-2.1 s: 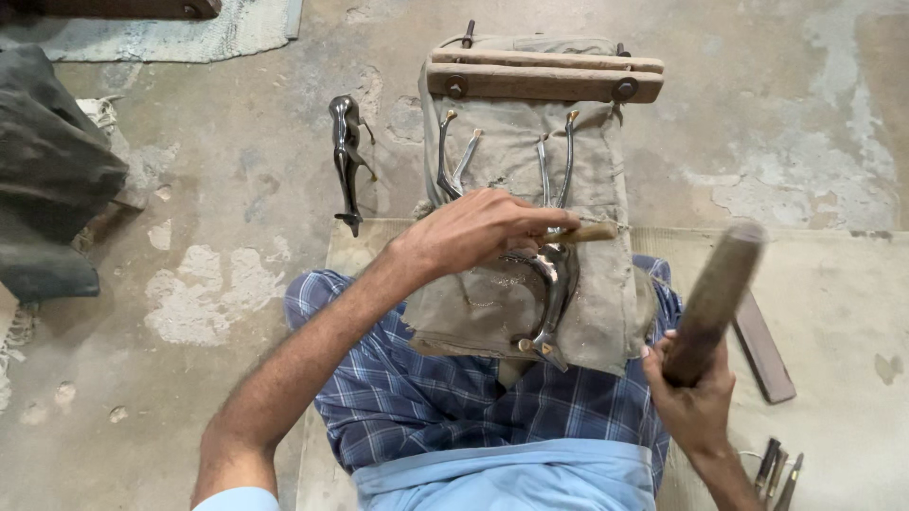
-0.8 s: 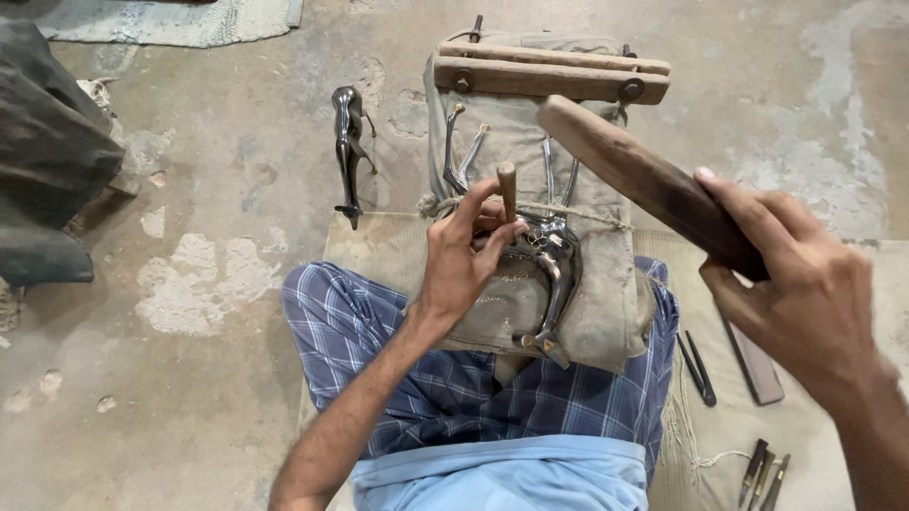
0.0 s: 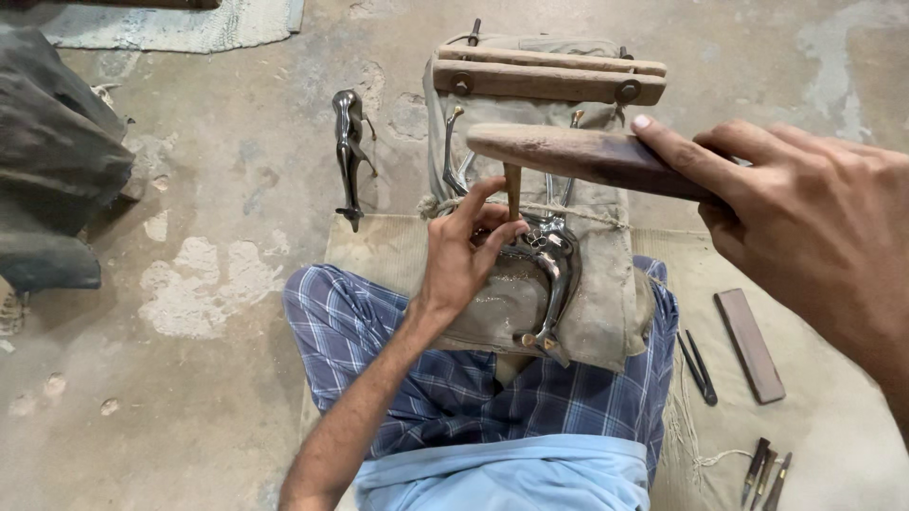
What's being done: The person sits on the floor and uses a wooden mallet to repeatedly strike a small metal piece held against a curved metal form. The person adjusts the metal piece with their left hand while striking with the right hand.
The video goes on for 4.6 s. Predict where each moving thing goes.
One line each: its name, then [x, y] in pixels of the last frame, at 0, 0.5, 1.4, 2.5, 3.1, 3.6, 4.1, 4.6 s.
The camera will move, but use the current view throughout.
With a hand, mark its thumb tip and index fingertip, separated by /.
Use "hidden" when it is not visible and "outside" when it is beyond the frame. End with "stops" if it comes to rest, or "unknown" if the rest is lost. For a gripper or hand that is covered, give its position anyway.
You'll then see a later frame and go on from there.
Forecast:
long wooden mallet stick: [639, 165] [683, 192] [687, 245] [712, 316] [658, 276] [659, 243] [624, 248] [619, 259]
small metal chisel: [513, 193] [542, 200] [564, 226] [581, 266] [568, 247] [489, 232] hidden hidden
left hand: [521, 227]/[509, 186] [527, 234]/[540, 186] [535, 252]/[567, 208] [530, 254]/[585, 246] [518, 242]/[573, 227] [499, 248]/[488, 214] [489, 256]/[482, 225] [499, 272]/[491, 240]
right hand: [704, 199]/[660, 126] [712, 231]/[699, 152] [700, 293]/[729, 235] [666, 317]/[690, 297] [675, 317]/[692, 284] [677, 301]/[690, 232] [689, 267]/[647, 220] [680, 273]/[605, 227]

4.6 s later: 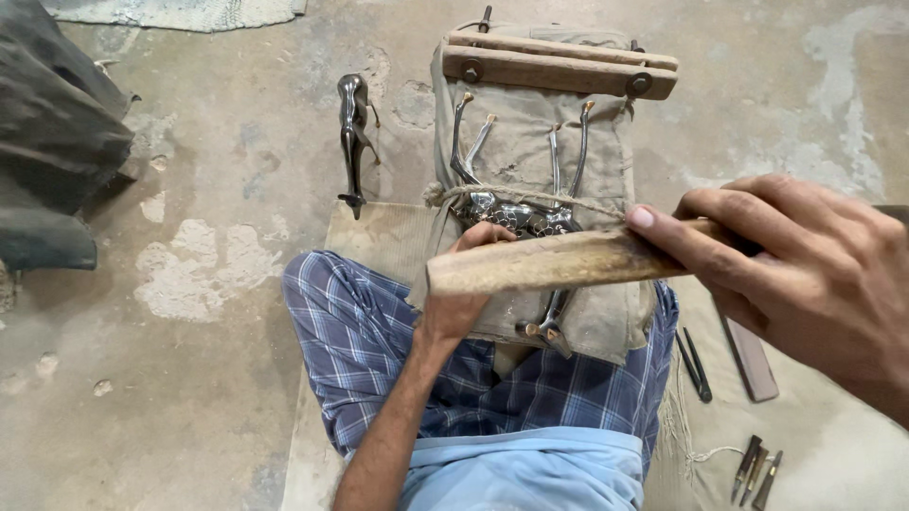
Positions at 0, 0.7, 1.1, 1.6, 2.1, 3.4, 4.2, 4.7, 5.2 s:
long wooden mallet stick: [639, 253] [649, 266] [651, 230] [644, 210] [652, 207] [726, 309] [784, 322] [712, 254] [676, 232]
small metal chisel: hidden [488, 253] [471, 261] [485, 246] [500, 229] [575, 264] [561, 188] [586, 199] [585, 206]
left hand: [509, 264]/[502, 231] [510, 256]/[497, 230] [497, 241]/[480, 216] [504, 239]/[490, 222] [517, 241]/[509, 219] [523, 256]/[580, 247] [548, 222]/[566, 164] [552, 231]/[584, 187] [553, 235]/[589, 192]
right hand: [699, 268]/[628, 219] [684, 252]/[593, 248] [709, 234]/[612, 215] [692, 214]/[598, 190] [686, 231]/[635, 170] [711, 285]/[729, 258] [692, 326]/[719, 312] [687, 299]/[717, 261] [701, 281]/[733, 221]

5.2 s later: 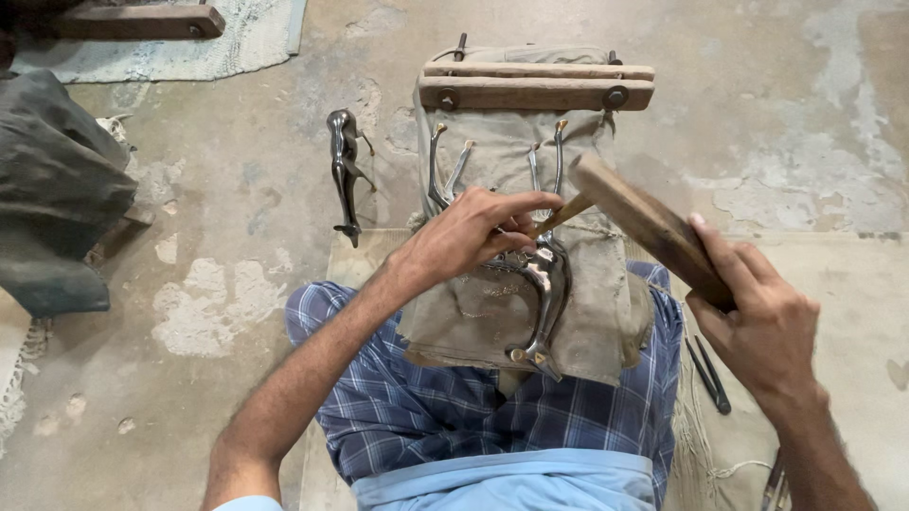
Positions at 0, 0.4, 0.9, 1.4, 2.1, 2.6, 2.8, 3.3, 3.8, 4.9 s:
long wooden mallet stick: [660, 236] [711, 245] [677, 306] [664, 289] [688, 272] [714, 234] [662, 238] [639, 148] [636, 128] [696, 169]
small metal chisel: [560, 217] [571, 228] [580, 261] [577, 233] [576, 231] [565, 223] [549, 203] [493, 197] [492, 195] [549, 200]
left hand: [531, 249]/[562, 203] [534, 251]/[573, 213] [539, 264]/[579, 243] [538, 256]/[576, 217] [534, 254]/[574, 218] [527, 252]/[562, 212] [524, 235]/[547, 201] [508, 226]/[489, 180] [509, 225]/[490, 188] [524, 236]/[542, 188]
right hand: [692, 285]/[717, 221] [675, 314]/[710, 249] [657, 340]/[694, 303] [657, 342]/[694, 290] [663, 315]/[695, 284] [680, 293]/[707, 236] [684, 297]/[696, 227] [682, 200]/[672, 122] [674, 156]/[623, 89] [705, 253]/[703, 167]

